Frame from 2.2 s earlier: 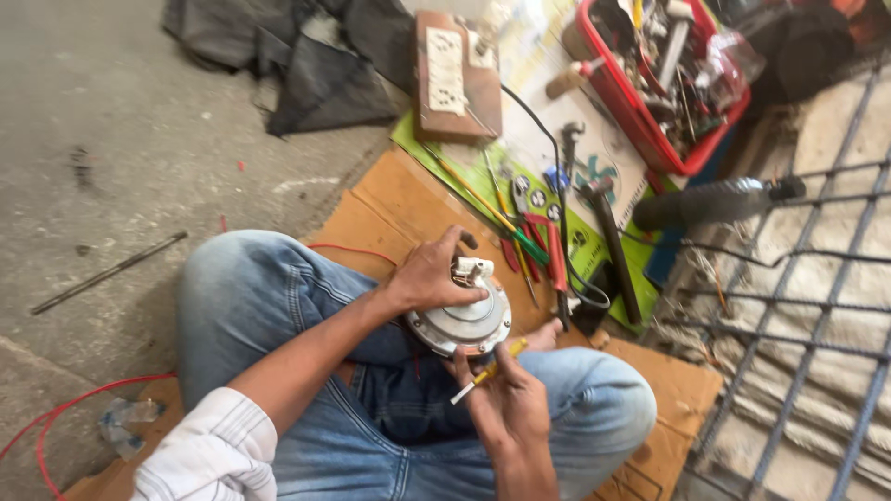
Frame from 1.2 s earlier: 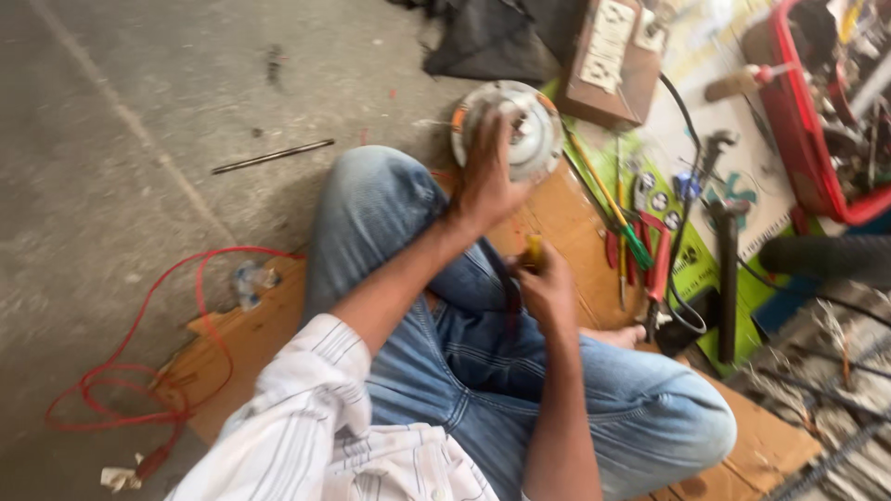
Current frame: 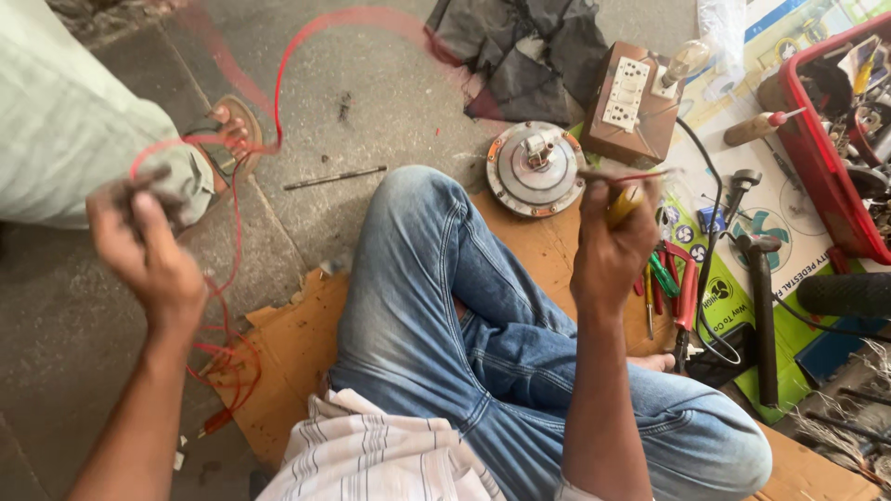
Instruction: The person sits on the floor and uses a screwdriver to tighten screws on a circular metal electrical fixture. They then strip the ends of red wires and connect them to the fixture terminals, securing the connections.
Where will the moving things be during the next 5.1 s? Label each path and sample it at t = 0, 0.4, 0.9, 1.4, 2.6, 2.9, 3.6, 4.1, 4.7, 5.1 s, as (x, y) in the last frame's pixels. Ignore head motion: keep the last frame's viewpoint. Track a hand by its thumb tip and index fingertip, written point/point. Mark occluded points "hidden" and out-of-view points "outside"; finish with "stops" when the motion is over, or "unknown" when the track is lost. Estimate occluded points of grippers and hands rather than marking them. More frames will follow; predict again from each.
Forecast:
small yellow screwdriver: (624, 206) (634, 292) (684, 329) (705, 348) (719, 344) (686, 329) (632, 316) (615, 325) (605, 323) (604, 330)
red test wire with plug: (258, 146) (420, 293) (434, 278) (445, 278) (437, 342) (440, 332) (449, 350) (459, 324) (452, 321) (448, 320)
left hand: (140, 192)/(144, 180) (360, 286)/(370, 257) (416, 297)/(422, 260) (345, 243)/(343, 239) (510, 348)/(515, 346) (543, 252)/(534, 248) (581, 297)/(594, 282) (588, 258)/(617, 247) (572, 273)/(598, 256) (554, 265)/(561, 260)
right hand: (597, 179)/(587, 173) (622, 275)/(603, 273) (704, 309)/(695, 291) (742, 331)/(733, 318) (735, 328)/(723, 306) (671, 300)/(658, 282) (608, 292)/(599, 280) (593, 297)/(580, 295) (577, 302)/(566, 300) (575, 307)/(571, 307)

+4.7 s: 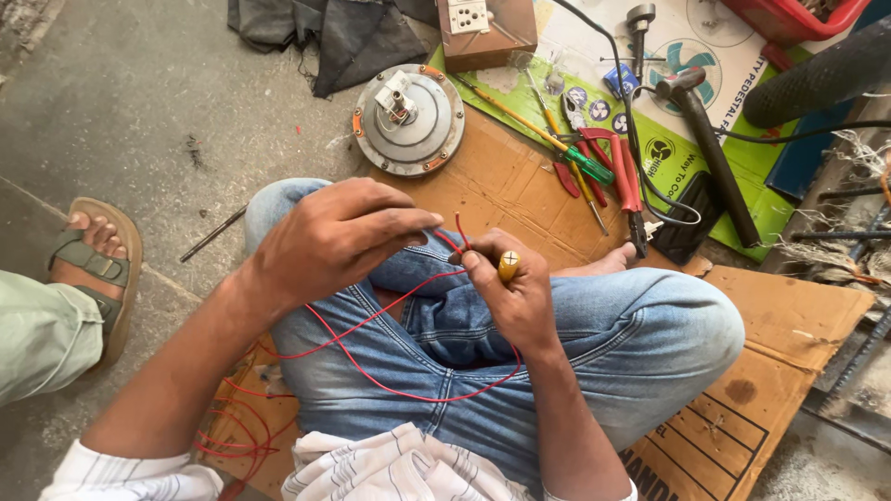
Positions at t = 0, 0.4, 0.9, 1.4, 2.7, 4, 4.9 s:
small yellow screwdriver: (508, 266) (506, 276) (541, 256) (519, 261) (508, 257) (522, 252) (644, 240)
red test wire with plug: (341, 344) (342, 342) (343, 351) (358, 367) (350, 357) (356, 364) (306, 331)
left hand: (417, 248)/(431, 218) (406, 243)/(416, 231) (401, 260)/(403, 226) (412, 261)/(432, 239) (411, 265)/(417, 248) (337, 250)/(360, 222) (221, 474)/(196, 467)
right hand: (470, 258)/(461, 260) (466, 267)/(463, 268) (500, 264)/(489, 270) (481, 270)/(481, 282) (468, 249)/(466, 253) (479, 244)/(475, 246) (661, 204)/(653, 205)

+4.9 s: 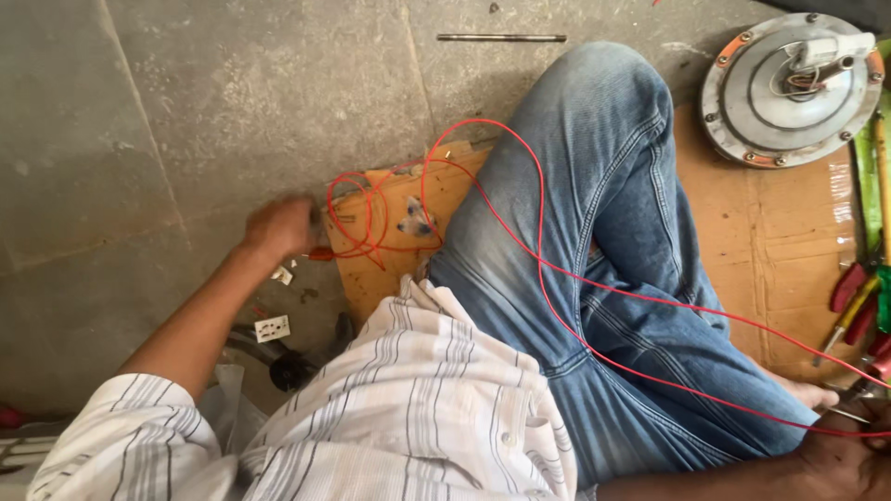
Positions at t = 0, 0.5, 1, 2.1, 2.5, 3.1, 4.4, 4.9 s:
small yellow screwdriver: (860, 420) outside hidden outside outside outside (807, 117) (797, 136)
red test wire with plug: (480, 202) (559, 208) outside outside outside outside outside outside

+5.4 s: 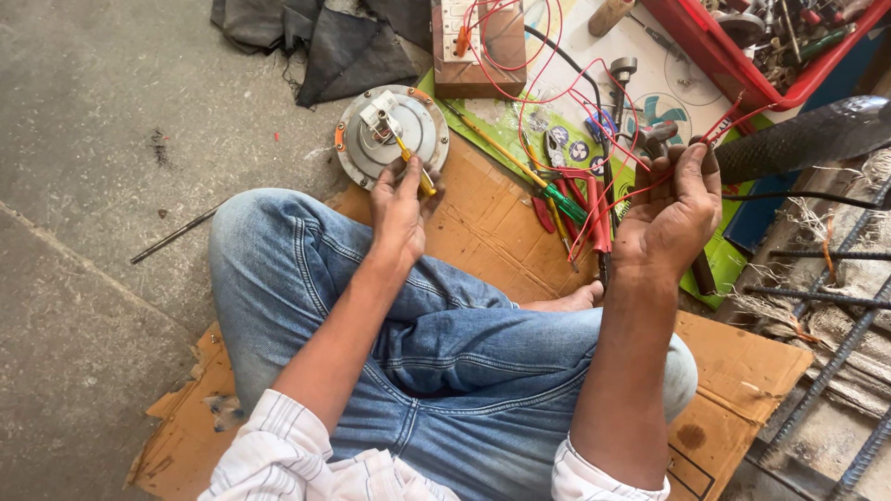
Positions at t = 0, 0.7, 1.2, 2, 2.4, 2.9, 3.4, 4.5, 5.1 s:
small yellow screwdriver: (414, 164) (373, 146) (375, 149) (373, 135) (379, 145) stops
red test wire with plug: (557, 90) (542, 102) (527, 116) (514, 138) (525, 156) (526, 227) (520, 227) stops
left hand: (418, 151)/(415, 147) (368, 137)/(385, 158) (362, 144)/(384, 173) (365, 129)/(377, 159) (369, 129)/(384, 167) (374, 139)/(389, 173) (368, 139)/(385, 173) stops
right hand: (701, 147)/(697, 144) (463, 172)/(464, 168) (434, 169)/(435, 165) (427, 170)/(429, 168) (424, 171)/(427, 171) (417, 167)/(420, 166) (418, 165)/(430, 166) (407, 169)/(417, 175) (408, 168)/(418, 174)

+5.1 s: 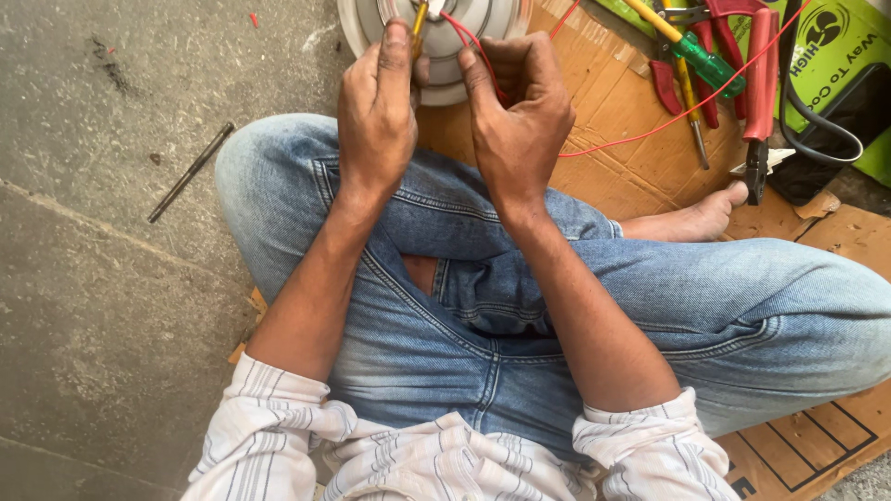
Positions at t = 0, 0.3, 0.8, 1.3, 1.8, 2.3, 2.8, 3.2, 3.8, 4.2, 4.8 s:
small yellow screwdriver: (418, 28) (416, 23) (413, 17) stops
red test wire with plug: (647, 135) (649, 134) outside outside outside outside outside outside outside outside outside
left hand: (391, 14)/(432, 61) (391, 15)/(433, 61) (390, 11)/(425, 56) (390, 8)/(422, 50) outside/(431, 42) (393, 0)/(430, 37) (392, 3)/(429, 48) stops
right hand: (466, 52)/(483, 59) (462, 51)/(479, 58) (460, 51)/(479, 59) (461, 48)/(474, 54) (459, 40)/(470, 41) stops

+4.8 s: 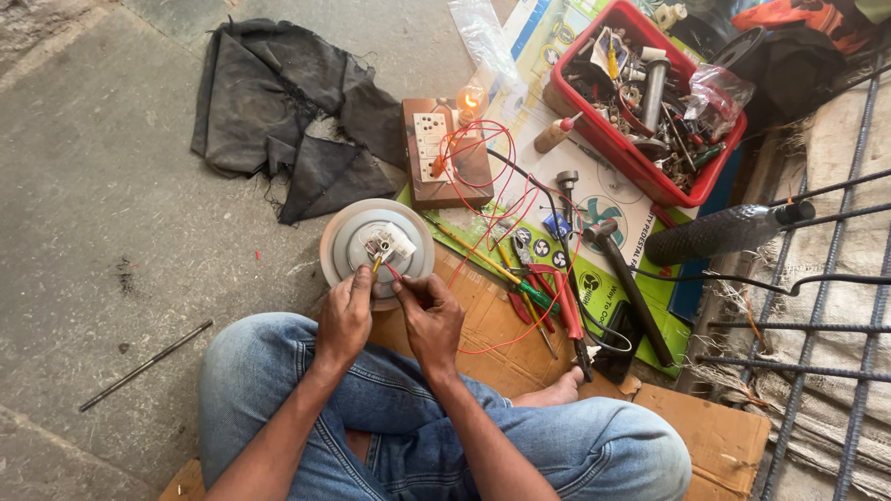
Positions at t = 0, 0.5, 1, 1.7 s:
red test wire with plug: (494, 195) (495, 189) (461, 172) (528, 242)
right hand: (397, 285)/(402, 285) (446, 256)/(449, 256) (484, 73)/(492, 71) (461, 283)/(475, 265)

